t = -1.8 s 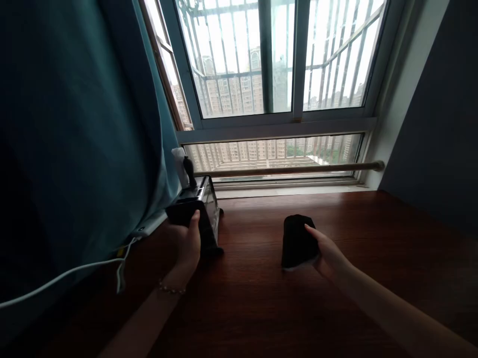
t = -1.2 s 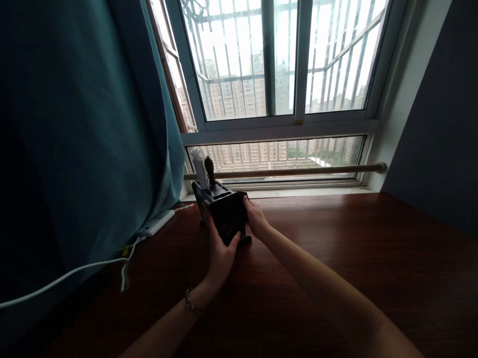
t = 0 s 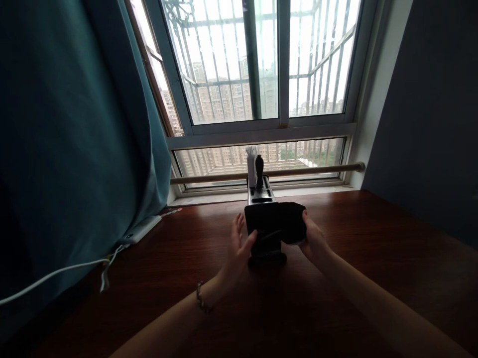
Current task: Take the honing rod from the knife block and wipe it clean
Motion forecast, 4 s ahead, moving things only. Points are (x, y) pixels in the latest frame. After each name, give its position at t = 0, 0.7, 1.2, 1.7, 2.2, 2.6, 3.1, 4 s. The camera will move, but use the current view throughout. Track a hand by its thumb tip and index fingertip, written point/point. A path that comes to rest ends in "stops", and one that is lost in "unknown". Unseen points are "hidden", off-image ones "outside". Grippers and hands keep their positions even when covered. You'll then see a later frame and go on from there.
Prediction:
black-handled honing rod: (259, 181) (261, 176) (257, 146) (231, 106) (298, 202) (323, 236) (311, 248) (314, 255)
black and white cloth: (291, 223) (310, 237) (308, 240) (308, 240) (319, 228) (329, 224) (308, 251) (312, 256)
left hand: (252, 228)/(242, 211) (267, 168)/(257, 170) (260, 117)/(253, 126) (200, 68)/(206, 83) (268, 188)/(268, 199) (312, 257)/(305, 255) (297, 258)/(295, 274) (304, 270)/(296, 275)
right hand: (301, 210)/(290, 209) (318, 224)/(309, 223) (316, 225)/(304, 225) (317, 226)/(305, 226) (340, 217)/(322, 206) (348, 220)/(335, 215) (318, 242)/(306, 246) (313, 250)/(312, 249)

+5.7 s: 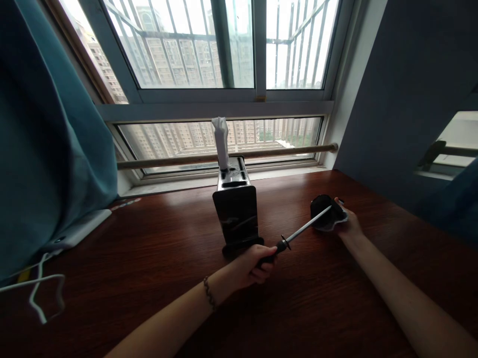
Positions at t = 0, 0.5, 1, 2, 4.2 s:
black and white cloth: (327, 214) (330, 214) (285, 233) (300, 220) (313, 211)
right hand: (334, 202)/(332, 202) (332, 195)/(328, 201) (293, 236)/(290, 229) (302, 217)/(305, 216) (315, 206)/(316, 205)

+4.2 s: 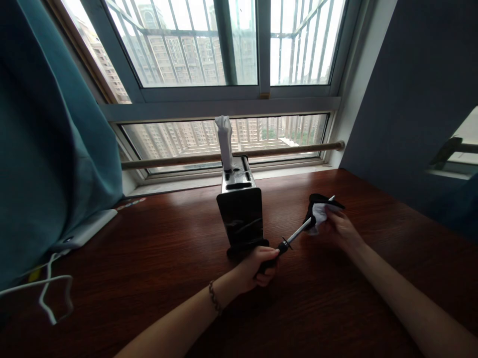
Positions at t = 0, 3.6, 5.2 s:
black-handled honing rod: hidden (292, 246) (289, 235)
black and white cloth: (320, 213) (333, 208) (345, 210)
right hand: (323, 207)/(324, 206) (341, 204)/(337, 196) (349, 203)/(347, 196)

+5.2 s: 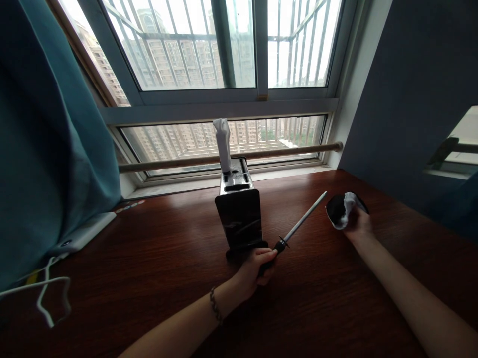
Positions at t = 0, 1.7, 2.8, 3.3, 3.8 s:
black-handled honing rod: (288, 237) (294, 246) (293, 246) (293, 242) (291, 242)
black and white cloth: (344, 211) (325, 218) (348, 211) (299, 248) (317, 226)
left hand: (279, 252)/(274, 263) (290, 258)/(281, 269) (285, 259)/(279, 269) (283, 256)/(278, 269) (283, 255)/(277, 267)
right hand: (347, 204)/(346, 197) (325, 206)/(326, 205) (350, 200)/(351, 201) (298, 239)/(296, 238) (316, 213)/(319, 215)

